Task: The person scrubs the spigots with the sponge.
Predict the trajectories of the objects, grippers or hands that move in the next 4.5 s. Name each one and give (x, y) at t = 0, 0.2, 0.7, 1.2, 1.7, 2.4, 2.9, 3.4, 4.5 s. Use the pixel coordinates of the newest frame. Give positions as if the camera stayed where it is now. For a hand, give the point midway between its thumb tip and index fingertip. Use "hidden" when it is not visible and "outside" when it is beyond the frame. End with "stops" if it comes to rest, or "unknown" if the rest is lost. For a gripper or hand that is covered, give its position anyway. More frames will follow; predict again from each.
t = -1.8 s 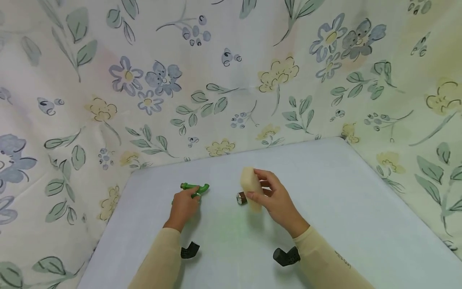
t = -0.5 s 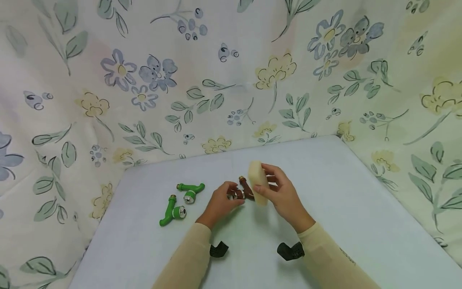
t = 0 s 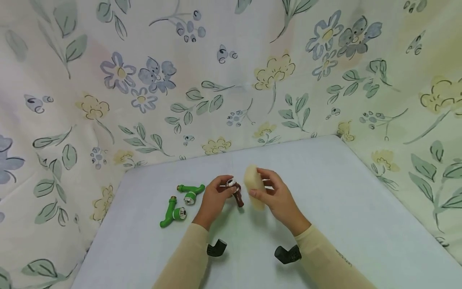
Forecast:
cream sponge: (254, 186) (245, 190) (240, 191) (244, 188) (241, 192) (238, 193) (244, 189) (245, 188) (241, 194)
brown spigot: (236, 192) (231, 186) (227, 184) (228, 190) (228, 190) (224, 182) (228, 190) stops
left hand: (234, 183) (229, 176) (225, 175) (223, 179) stops
right hand: (253, 181) (245, 185) (238, 185) (243, 182) (239, 187) (236, 190) (242, 182) (242, 184) (239, 189)

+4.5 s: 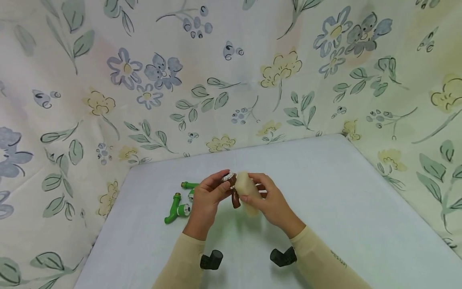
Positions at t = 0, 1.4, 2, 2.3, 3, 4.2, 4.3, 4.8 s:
cream sponge: (247, 192) (242, 194) (247, 189) (248, 185) (257, 182) (249, 192) stops
right hand: (244, 186) (240, 189) (245, 181) (247, 179) (255, 176) (247, 185) stops

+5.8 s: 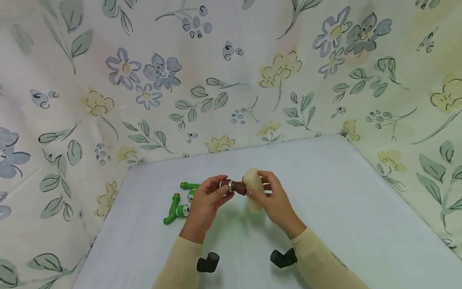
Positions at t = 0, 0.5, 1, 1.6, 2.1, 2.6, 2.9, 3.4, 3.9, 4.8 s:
left hand: (226, 183) (225, 182) (224, 181) (225, 183) (225, 183) (224, 183) (232, 187) (239, 195) stops

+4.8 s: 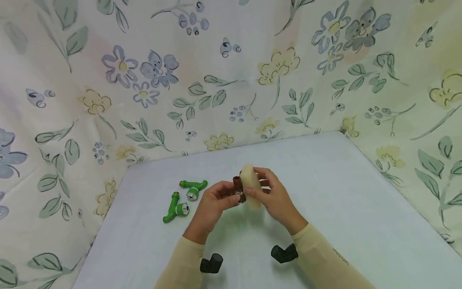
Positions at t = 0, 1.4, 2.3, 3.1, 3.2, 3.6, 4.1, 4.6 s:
brown spigot: (238, 186) (239, 187) (237, 186) (235, 185) (235, 185) (239, 187) (234, 182) (231, 174)
left hand: (238, 194) (237, 196) (237, 193) (236, 193) (237, 194) (237, 196) (236, 192) (232, 185)

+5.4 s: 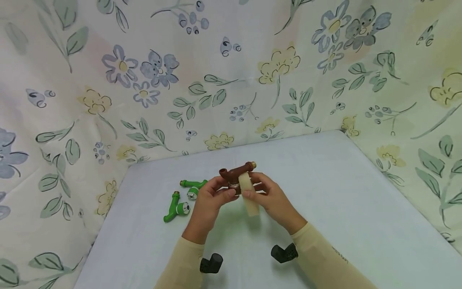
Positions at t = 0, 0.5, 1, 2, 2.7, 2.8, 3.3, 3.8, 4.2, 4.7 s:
cream sponge: (248, 193) (243, 195) (247, 197) (244, 200) (248, 195) (246, 196) (239, 199) (244, 196) (243, 196) (237, 194)
brown spigot: (235, 174) (230, 174) (234, 176) (230, 177) (236, 181) (232, 179) (221, 176) (231, 174) (229, 176) (218, 183)
right hand: (244, 185) (240, 189) (243, 185) (240, 191) (244, 187) (243, 188) (236, 193) (240, 188) (240, 189) (236, 189)

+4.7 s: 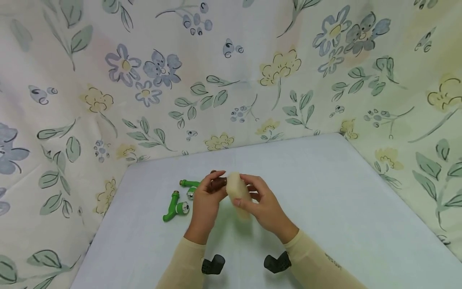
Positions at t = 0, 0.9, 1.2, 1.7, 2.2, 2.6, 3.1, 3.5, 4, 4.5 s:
cream sponge: (238, 193) (243, 191) (241, 190) (244, 188) (244, 189) (240, 190) (242, 189) (244, 191) (235, 194) (253, 191)
left hand: (226, 180) (224, 180) (224, 179) (225, 180) (225, 180) (224, 180) (224, 182) (225, 183) (213, 172) (217, 196)
right hand: (237, 189) (240, 183) (239, 185) (242, 180) (241, 181) (238, 185) (241, 182) (241, 182) (233, 189) (252, 184)

